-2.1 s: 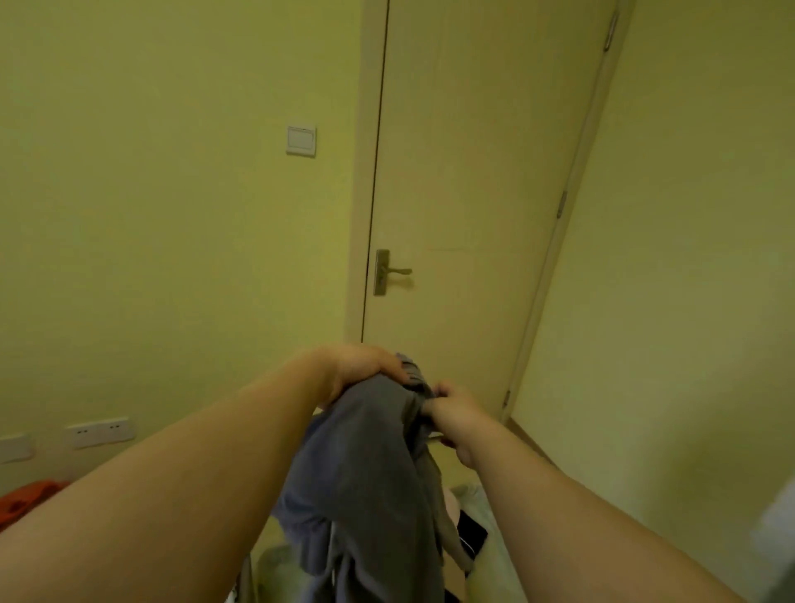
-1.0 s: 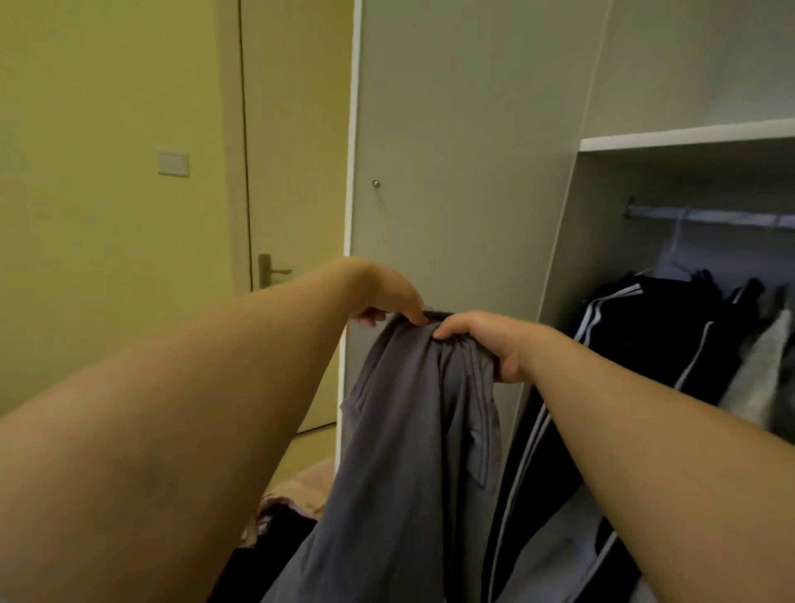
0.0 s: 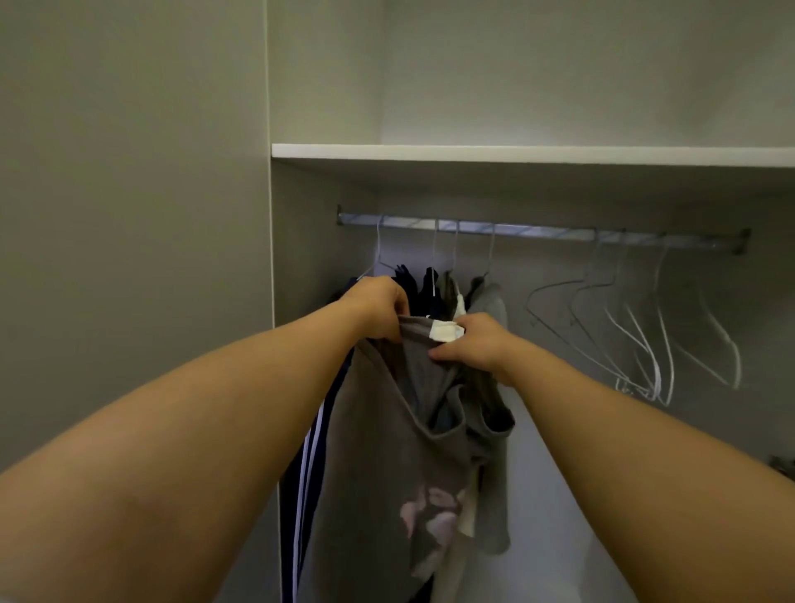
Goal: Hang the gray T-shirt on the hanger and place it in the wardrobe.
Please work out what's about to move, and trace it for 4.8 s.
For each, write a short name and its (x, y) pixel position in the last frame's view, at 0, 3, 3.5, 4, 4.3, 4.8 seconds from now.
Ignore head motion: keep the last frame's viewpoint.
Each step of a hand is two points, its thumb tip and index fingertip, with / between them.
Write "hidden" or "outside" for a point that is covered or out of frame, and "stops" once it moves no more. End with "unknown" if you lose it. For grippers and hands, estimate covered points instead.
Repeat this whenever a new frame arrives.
gray T-shirt with pink print: (397, 460) (466, 494) (425, 537) (383, 554) (401, 557) (447, 560)
white wire hanger: hidden (582, 372) (589, 451) (603, 502) (589, 505) (570, 459)
left hand: (395, 331)/(404, 321) (485, 342)/(497, 358) (450, 354)/(446, 364) (390, 349)/(379, 346) (457, 359)/(450, 367) (503, 364)/(499, 367)
right hand: (428, 353)/(437, 341) (586, 383)/(604, 396) (601, 384)/(628, 414) (596, 405)/(648, 440) (559, 417)/(606, 448) (559, 369)/(583, 392)

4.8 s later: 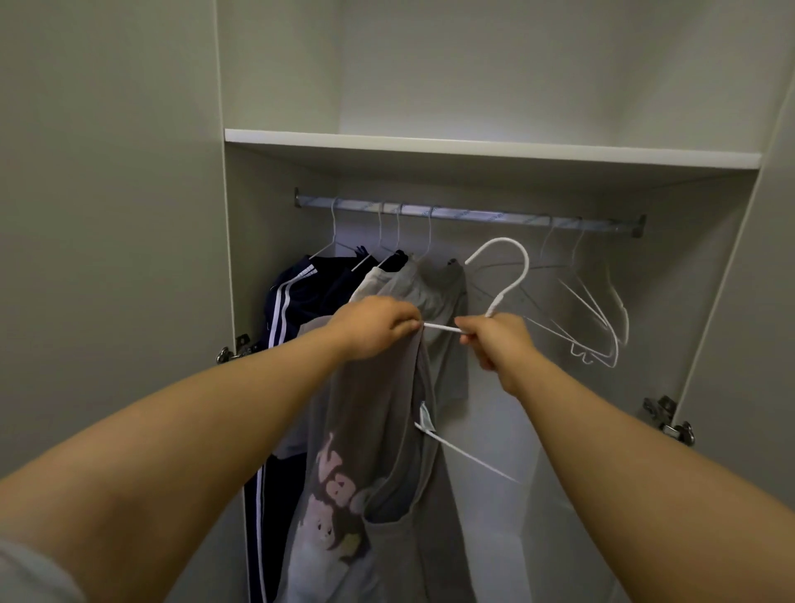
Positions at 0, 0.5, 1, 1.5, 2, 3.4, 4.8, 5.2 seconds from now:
gray T-shirt with pink print: (366, 466) (383, 436) (368, 410) (371, 420) (376, 425) (412, 442) (457, 470) (501, 502)
white wire hanger: (460, 385) (482, 295) (466, 240) (407, 271) (385, 282) (422, 305) (481, 328) (524, 368)
left hand: (415, 317)/(415, 321) (418, 262)/(421, 264) (399, 222)/(404, 227) (341, 233)/(348, 234) (321, 256)/(329, 254) (352, 288)/(351, 290) (411, 304)/(410, 315) (451, 337)/(449, 333)
right hand: (457, 320)/(468, 334) (465, 299)/(466, 288) (403, 412)/(404, 394) (482, 358)/(482, 360) (519, 337)/(532, 349) (497, 319)/(514, 334) (517, 339)/(542, 365) (576, 405)/(599, 412)

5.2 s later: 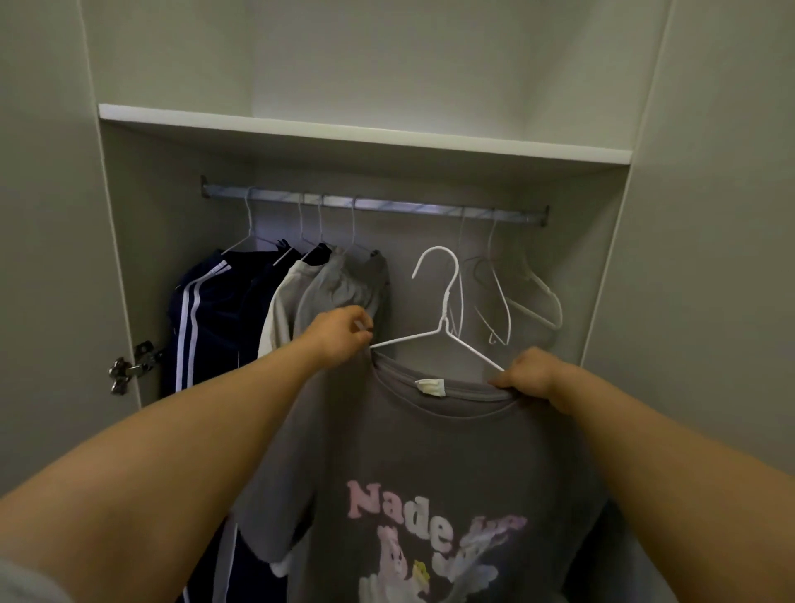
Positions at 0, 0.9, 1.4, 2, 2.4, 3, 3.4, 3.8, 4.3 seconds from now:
gray T-shirt with pink print: (429, 485) (437, 437) (414, 374) (416, 347) (402, 369) (379, 367) stops
white wire hanger: (441, 354) (442, 309) (403, 257) (390, 240) (391, 259) stops
white wire hanger: hidden hidden (449, 276) (449, 276) (449, 276) (449, 276) (460, 280) (455, 279) (467, 295)
left hand: (369, 329)/(368, 325) (399, 332)/(406, 339) (349, 268)/(358, 270) (366, 246)/(376, 242) (375, 264)/(385, 261) (403, 267)/(402, 263) (424, 265)/(429, 266) (418, 266)/(419, 268) (439, 283)/(441, 290)
right hand: (488, 385)/(507, 390) (458, 320)/(453, 321) (412, 259)/(415, 261) (396, 245)/(399, 245) (395, 268)/(389, 271) (435, 268)/(429, 268) (463, 277)/(479, 267) (461, 269)/(457, 269) (461, 284)/(466, 291)

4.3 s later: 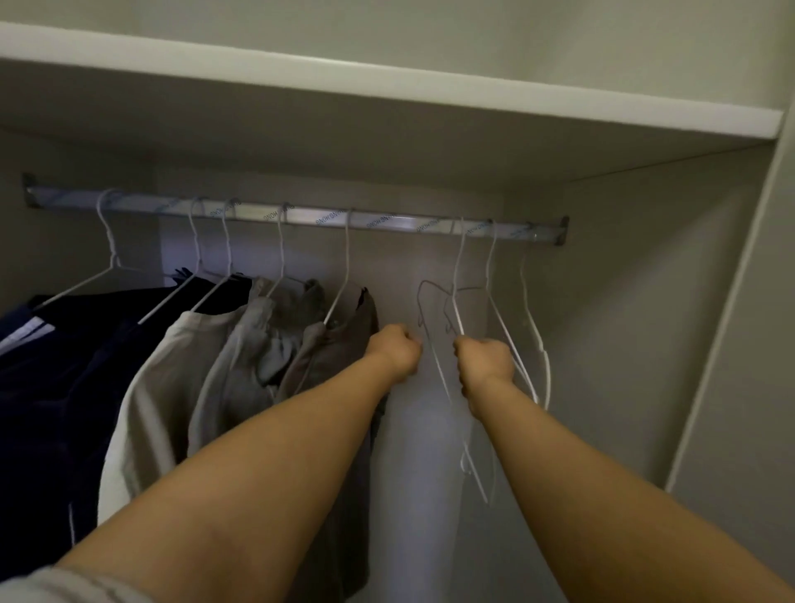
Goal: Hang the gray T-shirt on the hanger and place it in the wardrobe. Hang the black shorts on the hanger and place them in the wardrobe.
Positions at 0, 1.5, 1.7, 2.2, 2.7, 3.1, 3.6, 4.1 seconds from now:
white wire hanger: (460, 361) outside outside hidden hidden hidden hidden hidden
left hand: (413, 338)/(417, 347) outside outside outside unknown
right hand: (449, 341)/(457, 351) outside outside outside unknown

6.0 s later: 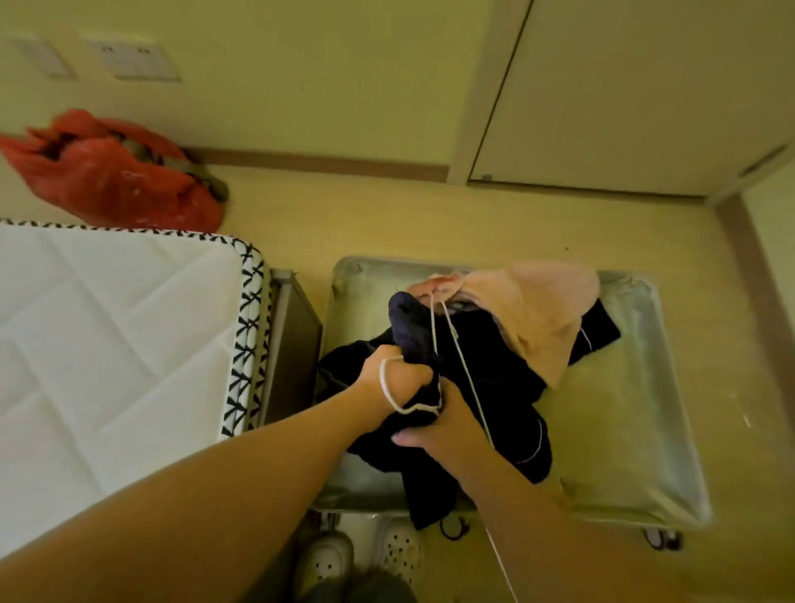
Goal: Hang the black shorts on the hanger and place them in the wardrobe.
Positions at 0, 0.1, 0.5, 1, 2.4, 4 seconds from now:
white wire hanger: (462, 416) (466, 426) (574, 427) outside hidden hidden
black shorts: (397, 398) (399, 406) (439, 435) outside hidden hidden
right hand: (383, 440)/(412, 388) (389, 421)/(432, 361) (503, 398)/(545, 389) outside unknown

